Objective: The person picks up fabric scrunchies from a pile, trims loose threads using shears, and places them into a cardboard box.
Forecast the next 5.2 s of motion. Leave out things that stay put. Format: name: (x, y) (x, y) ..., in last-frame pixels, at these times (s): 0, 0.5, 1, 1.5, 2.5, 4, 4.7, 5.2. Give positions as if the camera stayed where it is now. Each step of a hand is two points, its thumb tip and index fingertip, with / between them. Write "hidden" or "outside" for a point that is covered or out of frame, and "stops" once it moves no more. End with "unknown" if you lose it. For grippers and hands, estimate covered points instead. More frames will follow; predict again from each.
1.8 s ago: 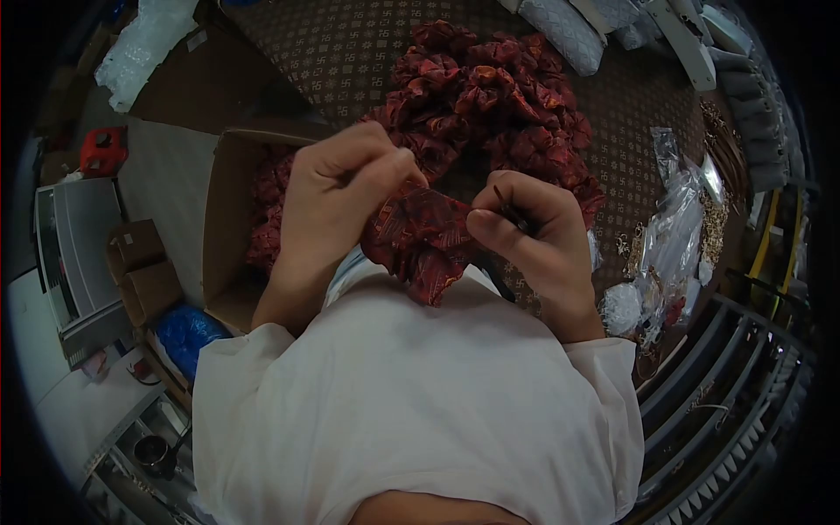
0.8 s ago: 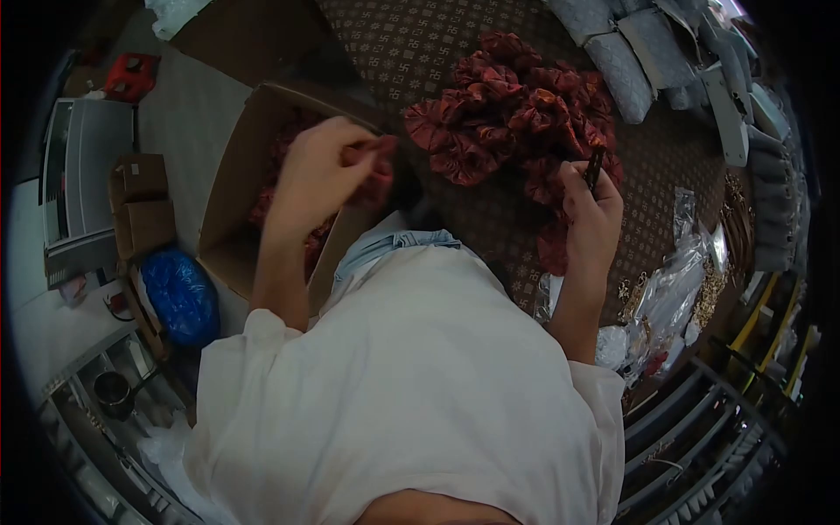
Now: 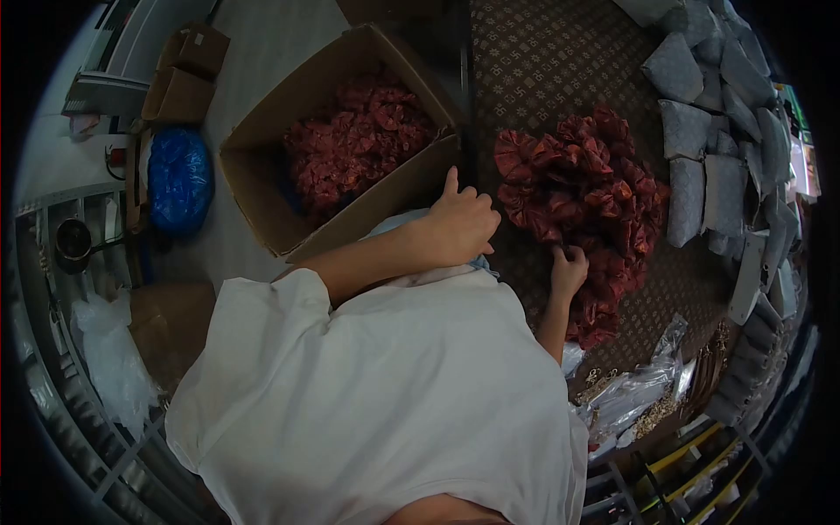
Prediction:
black thread shears: (596, 271) (607, 293) (638, 317) (654, 319) (625, 347) (627, 334) (614, 331) (609, 325)
red patterned fabric scrunchie: hidden (575, 280) (595, 290) (605, 304) (587, 312) (624, 285) (581, 320) (582, 322)
left hand: (482, 252)/(478, 224) (569, 278)/(605, 251) (590, 270)/(599, 249) (595, 285)/(618, 254) (607, 320)/(629, 292) (595, 303)/(614, 275) (587, 312)/(609, 307) (587, 321)/(609, 313)
right hand: (559, 245)/(568, 249) (601, 284)/(601, 284) (616, 300)/(620, 291) (637, 310)/(633, 298) (602, 322)/(615, 317) (609, 314)/(612, 291) (596, 344)/(640, 315) (595, 338)/(632, 315)

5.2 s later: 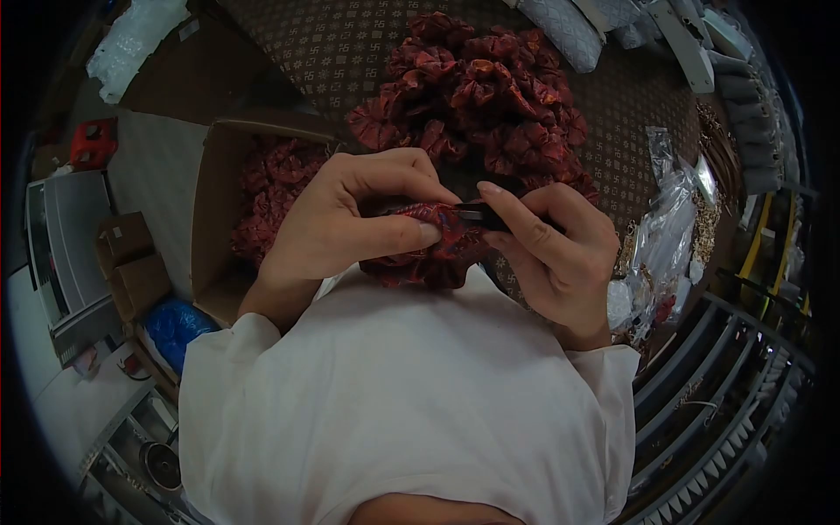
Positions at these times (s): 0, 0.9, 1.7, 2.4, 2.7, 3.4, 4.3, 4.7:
black thread shears: (483, 215) (531, 211) (492, 228) (484, 231) (510, 228) (483, 232) (509, 185) (464, 133)
red patterned fabric scrunchie: (424, 244) (447, 232) (443, 246) (442, 247) (445, 243) (445, 244) (437, 221) hidden
left hand: (430, 239)/(456, 209) (459, 238)/(474, 197) (436, 244)/(455, 224) (439, 248)/(458, 228) (441, 245)/(461, 230) (441, 247)/(457, 230) (433, 214)/(441, 200) (247, 182)/(228, 171)
right hand: (491, 236)/(488, 187) (488, 223)/(487, 220) (490, 252)/(495, 203) (484, 249)/(492, 207) (504, 236)/(515, 187) (486, 255)/(494, 215) (467, 177)/(461, 172) (461, 144)/(467, 122)

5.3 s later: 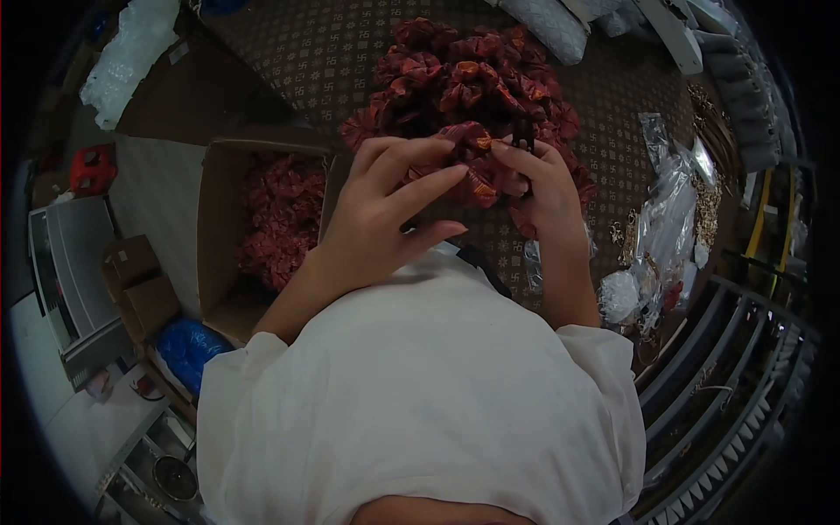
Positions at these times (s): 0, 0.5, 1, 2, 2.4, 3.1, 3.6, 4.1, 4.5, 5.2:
black thread shears: (522, 139) (558, 166) (514, 188) (505, 206) (583, 169) (568, 164) (549, 187) (536, 197) (523, 220) (481, 204)
red patterned fabric scrunchie: (466, 164) (455, 180) (433, 207) (437, 170) (459, 186) (434, 194) (437, 185) (449, 230) (444, 224) (434, 238)
left hand: (451, 204)/(457, 174) (432, 197)/(444, 168) (397, 162)/(405, 145) (417, 145)/(412, 136) (405, 164)/(397, 151) (461, 199)/(458, 137) (427, 172)/(423, 124) (453, 234)/(465, 208) (458, 207)/(450, 176) (457, 215)/(457, 195)
right hand: (500, 146)/(496, 149) (503, 169)/(508, 146) (478, 203)/(479, 156) (450, 201)/(484, 164) (544, 163)/(533, 155) (527, 168)/(511, 150) (501, 189)/(504, 184) (493, 216)/(494, 210) (498, 235)/(521, 170) (482, 227)/(494, 182)

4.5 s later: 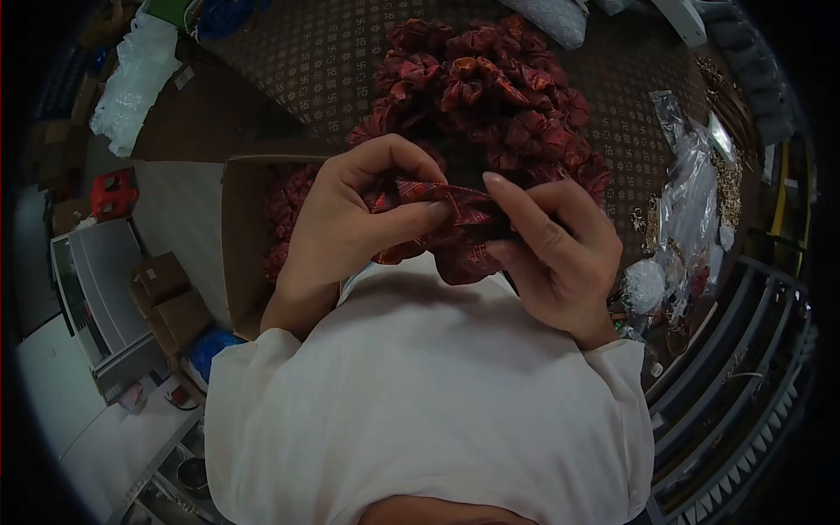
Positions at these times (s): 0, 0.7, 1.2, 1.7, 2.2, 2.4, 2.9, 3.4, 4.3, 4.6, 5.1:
black thread shears: (509, 223) (467, 210) (465, 211) (520, 197) (514, 195) (521, 194) (530, 210) (518, 219) (474, 223) (474, 224) (549, 211)
red patterned fabric scrunchie: (441, 230) (432, 245) (433, 247) (444, 229) (458, 224) (460, 245) (449, 255) (447, 258) (448, 252) stops
left hand: (444, 215)/(434, 183) (441, 224)/(439, 203) (439, 227)/(438, 206) (438, 212)/(430, 189) (451, 225)/(454, 190) (447, 236)/(448, 218) (448, 240)/(456, 217) (451, 239)/(456, 222) (447, 236)/(456, 218) (447, 238)/(457, 221) (453, 241)/(458, 225)
right hand: (488, 239)/(498, 171) (474, 232)/(475, 187) (474, 230)/(475, 189) (498, 222)/(499, 153) (483, 235)/(486, 174) (495, 244)/(492, 182) (498, 232)/(513, 176) (482, 238)/(480, 218) (479, 246)/(484, 200) (481, 247)/(485, 201) (535, 206)/(503, 179)

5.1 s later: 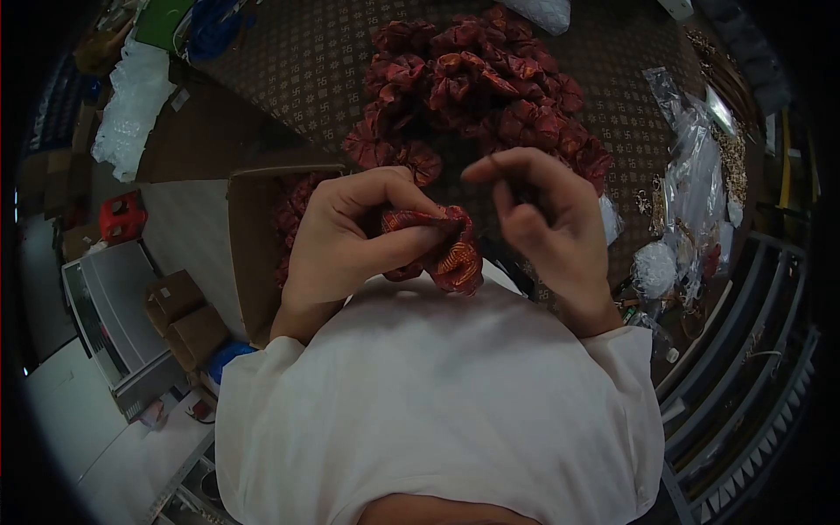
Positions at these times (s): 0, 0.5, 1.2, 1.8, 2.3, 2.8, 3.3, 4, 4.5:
black thread shears: (525, 199) (526, 156) (463, 202) (474, 186) (477, 220) (429, 219) (452, 209) (468, 175) (475, 160)
red patterned fabric scrunchie: (434, 248) (410, 214) (389, 204) (405, 254) (406, 266) (402, 268) (408, 266) hidden hidden
left hand: (434, 239)/(437, 223) (410, 222)/(399, 216) (386, 205)/(367, 186) (398, 223)/(398, 196) (390, 232)/(400, 215) (397, 241)/(408, 220) (400, 239)/(410, 221) (303, 219)/(285, 200) (434, 201)/(426, 156)
right hand: (506, 196)/(476, 172) (492, 165)/(487, 175) (415, 217)/(422, 199) (430, 191)/(432, 178) (437, 230)/(429, 172) (441, 237)/(428, 196) (414, 226)/(425, 202) (435, 163)/(448, 159) (453, 156)/(456, 156)

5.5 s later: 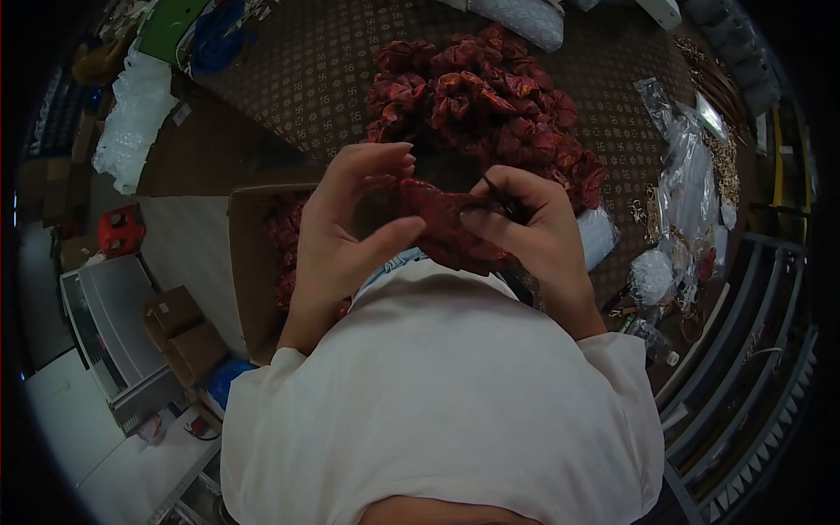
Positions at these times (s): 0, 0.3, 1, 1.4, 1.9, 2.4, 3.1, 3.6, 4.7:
black thread shears: (505, 201) (508, 196) (508, 214) (499, 184) (495, 179) (455, 210) (512, 170) (521, 189) (466, 207)
red patterned fabric scrunchie: (446, 226) (452, 240) (435, 239) (441, 232) (436, 227) (422, 251) (433, 246) (455, 243) (430, 249)
left hand: (413, 200)/(403, 157) (432, 233)/(425, 182) (427, 236)/(417, 174) (433, 213)/(399, 175) (436, 227)/(432, 194) (432, 232)/(436, 205) (431, 236)/(435, 214) (423, 222)/(429, 190) (434, 228)/(441, 208)
right hand: (472, 216)/(470, 203) (471, 218)/(468, 205) (464, 236)/(464, 216) (458, 210)/(459, 198) (468, 196)/(475, 150) (460, 229)/(460, 182) (487, 188)/(489, 146) (489, 218)/(484, 191) (478, 227)/(477, 177)

